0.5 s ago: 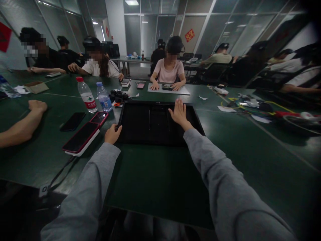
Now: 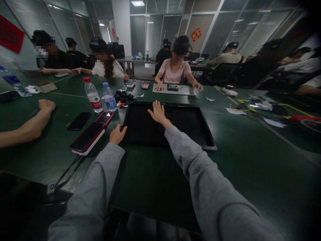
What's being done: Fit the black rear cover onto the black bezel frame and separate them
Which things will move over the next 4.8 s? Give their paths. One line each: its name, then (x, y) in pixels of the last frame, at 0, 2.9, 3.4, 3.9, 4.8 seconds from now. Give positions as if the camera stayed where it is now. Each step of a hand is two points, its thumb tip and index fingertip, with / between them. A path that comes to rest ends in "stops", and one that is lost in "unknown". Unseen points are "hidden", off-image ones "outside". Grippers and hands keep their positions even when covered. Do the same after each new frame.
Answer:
black bezel frame: (167, 125) hidden (273, 138) (273, 124) (173, 117)
black rear cover: (167, 126) hidden (277, 143) stops

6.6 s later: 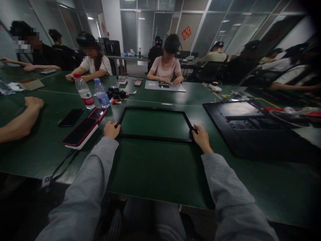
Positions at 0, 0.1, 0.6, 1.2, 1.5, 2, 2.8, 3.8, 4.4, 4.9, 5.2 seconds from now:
black bezel frame: (156, 124) (156, 124) (156, 124) (158, 118) (158, 113) (157, 119) (155, 124) (158, 123) (159, 118) (155, 89) (153, 84)
black rear cover: (248, 129) (248, 129) (248, 129) (248, 129) (248, 129) (248, 129) (248, 129) (248, 129) (248, 129) (243, 127) (241, 126)
left hand: (119, 125)/(117, 122) (119, 125)/(117, 122) (119, 125)/(117, 122) (119, 122)/(119, 118) (117, 119)/(116, 113) (118, 122)/(117, 119) (121, 125)/(119, 123) (135, 136)/(132, 133) (134, 131)/(129, 129) (126, 120)/(123, 121) (124, 120)/(122, 121)
right hand: (193, 131)/(193, 125) (193, 131)/(193, 125) (193, 130)/(193, 125) (197, 129)/(200, 121) (199, 126)/(200, 123) (195, 129)/(195, 123) (194, 133)/(192, 127) (197, 133)/(195, 126) (211, 128)/(218, 122) unknown

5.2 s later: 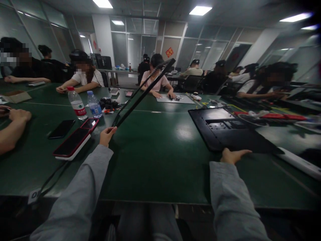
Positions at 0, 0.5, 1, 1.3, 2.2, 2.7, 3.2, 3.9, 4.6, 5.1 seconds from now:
black bezel frame: (142, 96) (144, 98) (144, 99) (149, 103) (153, 119) (151, 123) (149, 124) stops
black rear cover: (217, 128) (214, 127) (177, 122) (154, 123) (153, 122) (150, 124) stops
left hand: (117, 128)/(114, 129) (119, 126)/(115, 129) (118, 127)/(114, 129) (121, 130)/(116, 130) (131, 133)/(127, 131) (131, 140)/(125, 139) (116, 132)/(113, 129) (114, 130)/(112, 127) stops

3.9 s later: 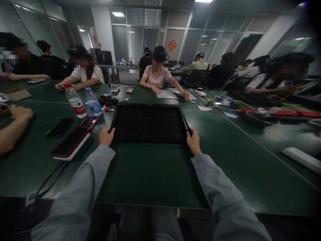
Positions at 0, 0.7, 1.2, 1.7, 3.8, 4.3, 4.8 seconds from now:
black bezel frame: (149, 123) (149, 123) (150, 123) (149, 124) (225, 118) (188, 105) (153, 120)
black rear cover: (149, 124) (149, 123) (150, 124) (149, 125) (221, 126) stops
left hand: (114, 129)/(112, 125) (114, 129)/(111, 126) (112, 127)/(111, 126) (116, 127)/(111, 126) (105, 132)/(107, 134) (104, 130)/(108, 128) (114, 128)/(110, 122)
right hand: (187, 132)/(188, 129) (185, 130)/(187, 128) (185, 131)/(186, 126) (184, 131)/(187, 126) (240, 138)/(277, 143) (203, 127)/(220, 119) (189, 126)/(194, 120)

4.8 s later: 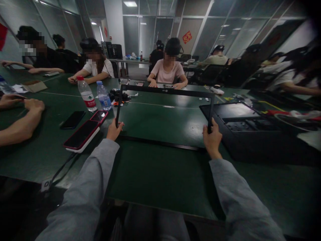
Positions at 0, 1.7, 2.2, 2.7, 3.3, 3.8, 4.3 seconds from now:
black bezel frame: (165, 118) (161, 128) (160, 123) (163, 111) (163, 115) (163, 118) (162, 123)
black rear cover: (245, 131) hidden hidden hidden (162, 120) (162, 123) (161, 123)
left hand: (123, 123)/(120, 117) (136, 142)/(132, 138) (134, 135)/(131, 132) (132, 129)/(128, 126) (134, 130)/(129, 127) (134, 135)/(130, 131) (135, 139)/(131, 135)

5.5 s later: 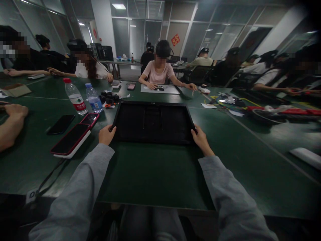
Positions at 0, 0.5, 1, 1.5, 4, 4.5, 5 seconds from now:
black bezel frame: (153, 123) (153, 122) (153, 122) (153, 123) (236, 125) (246, 123) (203, 113)
black rear cover: (153, 123) (153, 123) (153, 123) (153, 123) (235, 127) (240, 129) (240, 129)
left hand: (116, 127)/(114, 126) (115, 127)/(113, 125) (115, 127)/(113, 125) (115, 127)/(113, 125) (105, 125)/(103, 122) (106, 125)/(105, 123) (106, 124)/(109, 124)
right hand: (191, 130)/(191, 124) (191, 130)/(191, 125) (191, 130)/(192, 125) (191, 130)/(192, 125) (248, 145)/(276, 155) (249, 144)/(291, 146) unknown

